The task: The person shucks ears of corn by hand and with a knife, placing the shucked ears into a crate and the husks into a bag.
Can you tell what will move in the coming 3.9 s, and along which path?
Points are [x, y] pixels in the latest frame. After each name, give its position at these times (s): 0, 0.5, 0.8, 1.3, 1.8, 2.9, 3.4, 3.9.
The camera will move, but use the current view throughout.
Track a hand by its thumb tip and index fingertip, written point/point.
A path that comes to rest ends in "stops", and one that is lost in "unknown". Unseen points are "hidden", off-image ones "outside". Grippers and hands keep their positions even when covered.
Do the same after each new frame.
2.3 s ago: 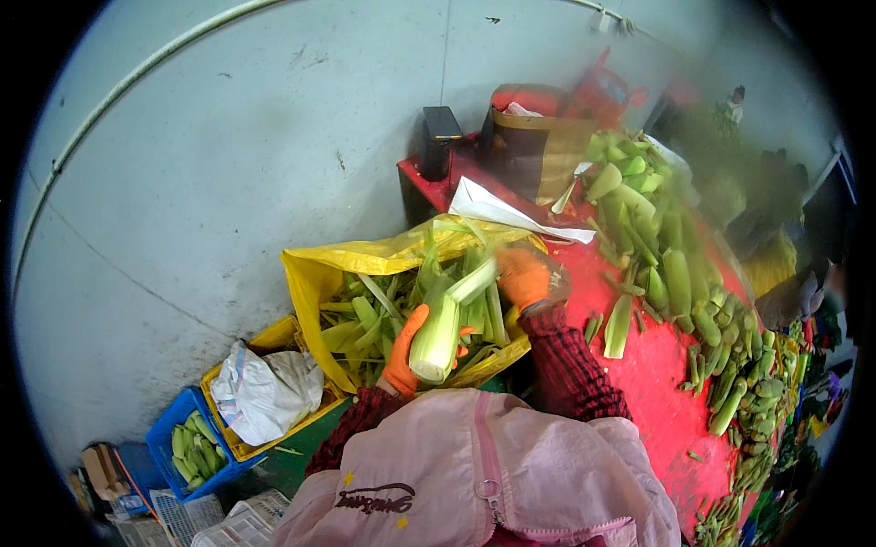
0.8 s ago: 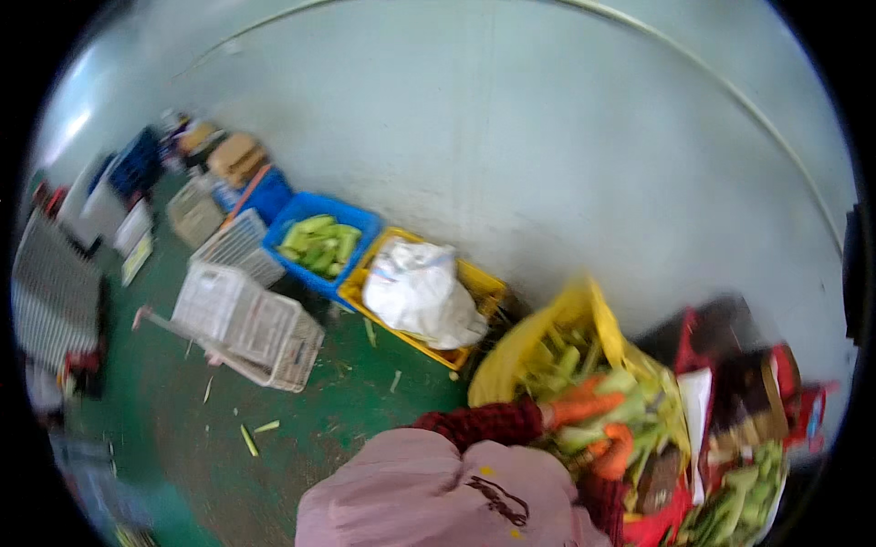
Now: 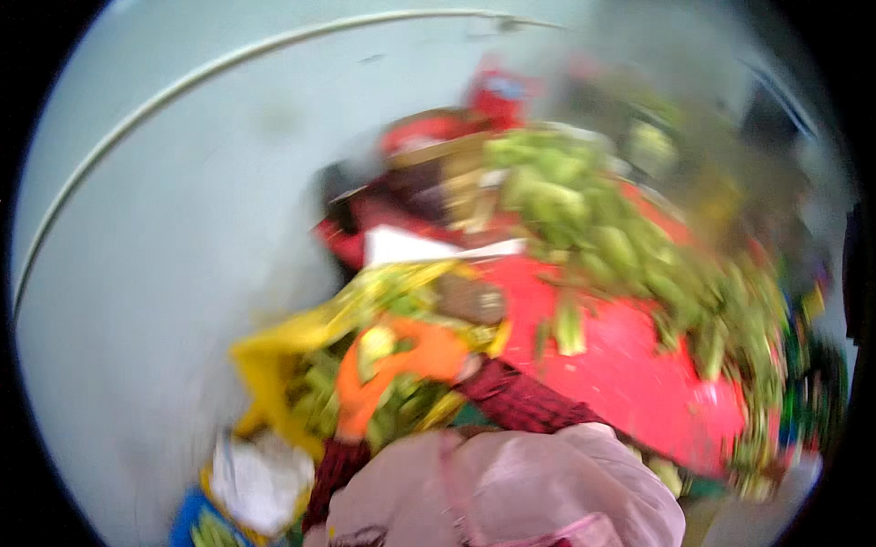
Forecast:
pale ear of corn: [375, 349] [435, 363] [433, 371] [407, 378] [337, 378] [615, 488] outside hidden
small knife: hidden [462, 312] [443, 313] [411, 320] [449, 269] [627, 531] [619, 482] [605, 424]
left hand: [385, 370]/[361, 339] [424, 345]/[424, 326] [441, 345]/[431, 325] [424, 352]/[406, 329] [373, 361]/[346, 334] [529, 392]/[545, 374] [544, 392]/[552, 380] [512, 385]/[517, 364]
right hand: [376, 368]/[378, 322] [446, 335]/[442, 334] [437, 338]/[443, 340] [405, 353]/[409, 360] [416, 298]/[413, 311] [633, 515]/[625, 508] outside [598, 417]/[578, 407]

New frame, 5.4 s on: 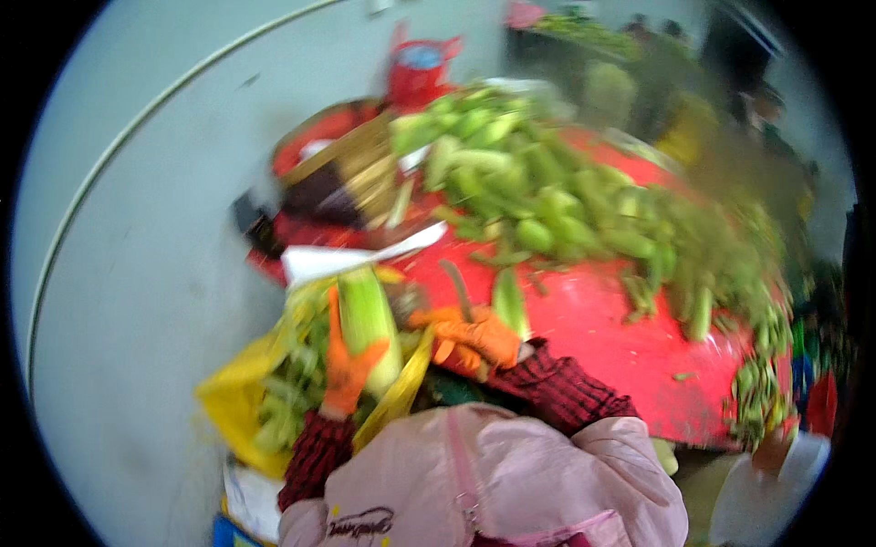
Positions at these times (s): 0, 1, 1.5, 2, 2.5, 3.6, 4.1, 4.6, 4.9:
thick ear of corn: [368, 328] [342, 372] [351, 386] [353, 370] [368, 369] [339, 376] [356, 377] [348, 380] [356, 392]
small knife: [461, 294] hidden hidden hidden hidden hidden [288, 347] hidden hidden
left hand: [377, 339]/[356, 300] [278, 387]/[302, 368] [278, 399]/[312, 380] [296, 389]/[308, 373] [311, 395]/[317, 373] [273, 401]/[291, 380] [287, 404]/[302, 381] [273, 397]/[295, 372] [296, 390]/[318, 384]
right hand: [442, 329]/[427, 324] [316, 417]/[297, 372] [332, 302]/[336, 294] [308, 392]/[325, 391] [341, 380]/[343, 378] [351, 328]/[366, 322] [292, 380]/[302, 378] [297, 357]/[309, 322] [291, 393]/[305, 379]

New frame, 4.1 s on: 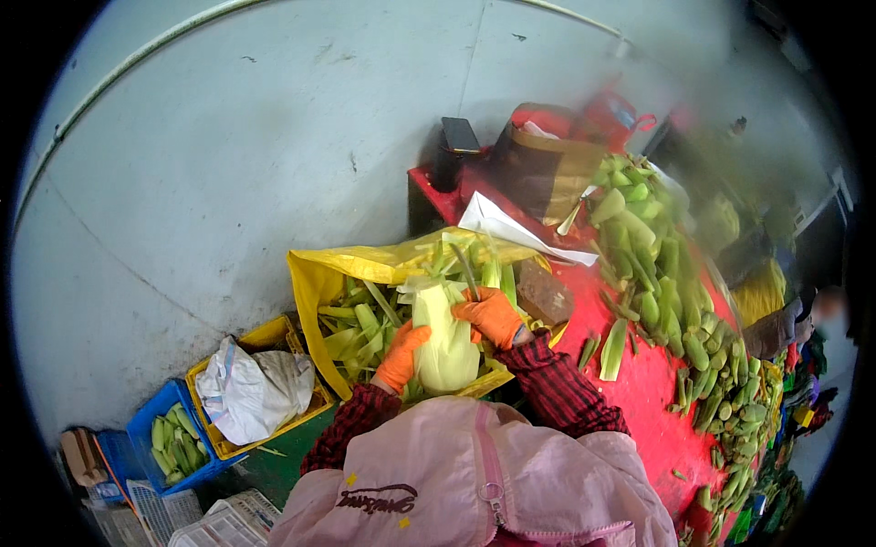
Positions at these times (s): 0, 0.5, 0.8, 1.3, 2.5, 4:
thick ear of corn: [443, 336] [436, 333] [451, 345] [557, 376] [601, 527] hidden
small knife: [468, 276] hidden hidden hidden hidden [615, 490]
left hand: [423, 327]/[439, 313] [422, 313]/[446, 302] [434, 318]/[450, 324] [499, 329]/[505, 282] [359, 270]/[363, 259] [547, 290]/[546, 284]
right hand: [453, 307]/[458, 310] [474, 289]/[488, 266] [451, 319]/[455, 313] [593, 371]/[581, 350] outside/[613, 544] [605, 485]/[596, 472]

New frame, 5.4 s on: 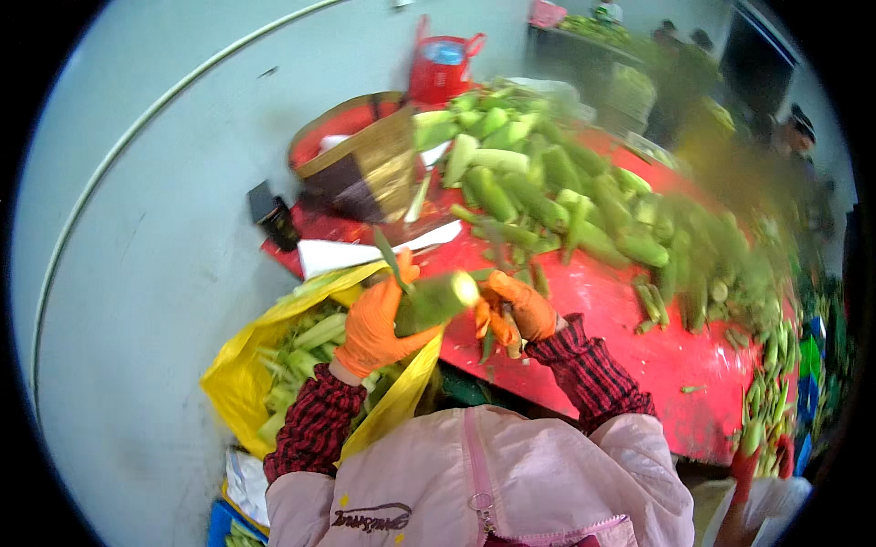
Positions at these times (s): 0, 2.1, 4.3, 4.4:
light green ear of corn: [435, 301] [348, 388] [341, 381] [340, 380]
small knife: [502, 280] hidden [374, 313] [368, 313]
left hand: [429, 325]/[404, 256] [306, 370]/[318, 359] [275, 381]/[315, 354] [275, 381]/[314, 354]
right hand: [483, 285]/[463, 306] [331, 396]/[349, 388] [373, 330]/[383, 316] [365, 333]/[377, 321]

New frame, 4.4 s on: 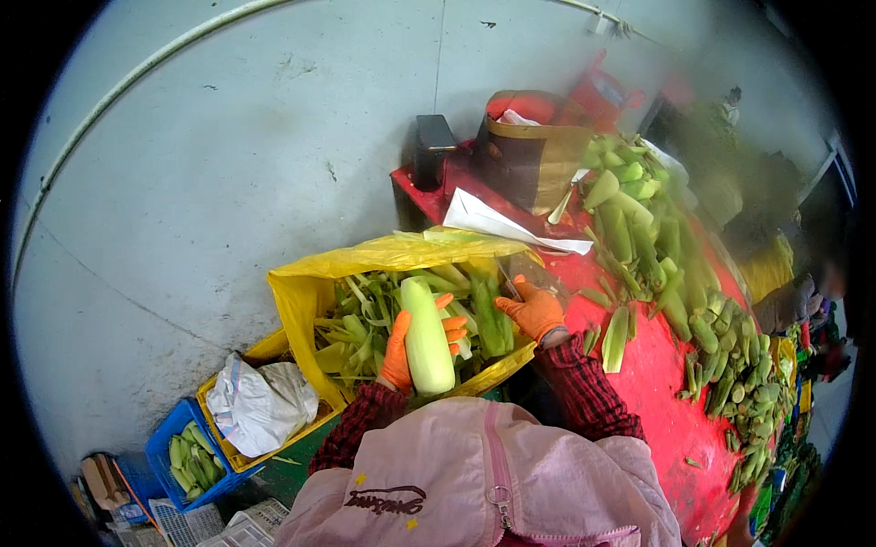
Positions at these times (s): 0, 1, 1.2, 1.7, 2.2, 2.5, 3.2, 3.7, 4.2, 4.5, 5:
light green ear of corn: [427, 335] [453, 345] [457, 346] [455, 351] [450, 347] [433, 327] [453, 307] [460, 314] [467, 322] stops
small knife: [508, 283] [488, 275] [493, 275] [496, 278] hidden hidden hidden hidden [505, 292] [474, 299] [511, 295]
left hand: [404, 310]/[447, 299] [466, 348]/[470, 317] [467, 351]/[476, 321] [465, 355]/[475, 325] [449, 347]/[455, 317] [428, 321]/[431, 279] [429, 280]/[451, 277] [454, 293]/[464, 288] [470, 307]/[468, 292] [468, 309]/[462, 290] [453, 304]/[460, 299]
right hand: [501, 300]/[509, 294] [476, 306]/[479, 322] [484, 305]/[482, 320] [481, 307]/[484, 327] [471, 309]/[472, 321] [496, 312]/[497, 317] [452, 326]/[461, 325] [476, 319]/[481, 321] [482, 316]/[490, 327] [474, 318]/[490, 328] [490, 320]/[487, 329]

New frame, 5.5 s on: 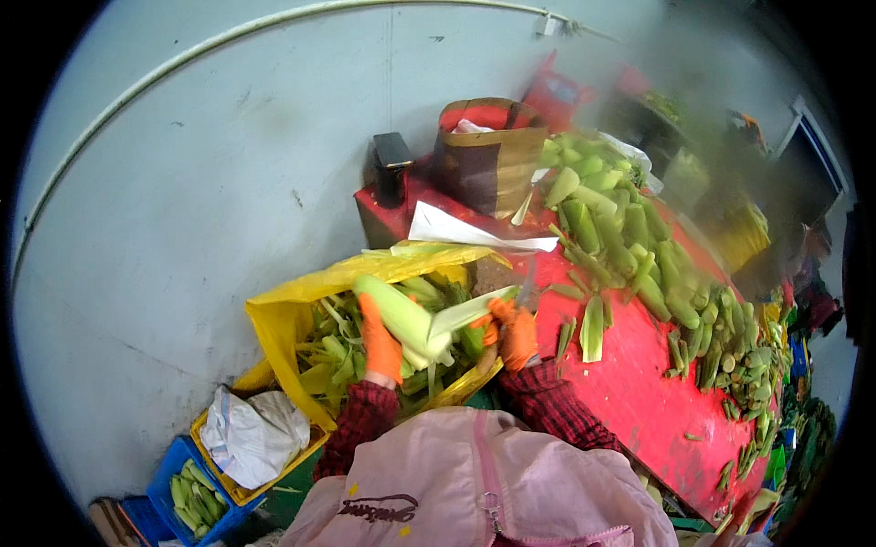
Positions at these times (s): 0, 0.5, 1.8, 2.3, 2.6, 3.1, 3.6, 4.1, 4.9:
light green ear of corn: [402, 319] [407, 322] [447, 315] [512, 337] [551, 368] [623, 418] [582, 522] outside [564, 538]
small knife: [527, 294] hidden hidden [543, 318] [582, 351] [593, 454] [592, 519] outside outside
left hand: [360, 300]/[392, 290] [373, 294]/[410, 279] [428, 299]/[427, 290] [494, 318]/[498, 307] [537, 345]/[538, 342] [530, 321]/[536, 311] [455, 278]/[448, 251] [542, 306]/[541, 285] [520, 321]/[520, 309]
right hand: [497, 299]/[488, 311] [433, 315]/[438, 313] [444, 330]/[456, 308] [532, 347]/[505, 352] [567, 372]/[541, 369] [638, 424]/[617, 400] [584, 517]/[579, 525] outside outside

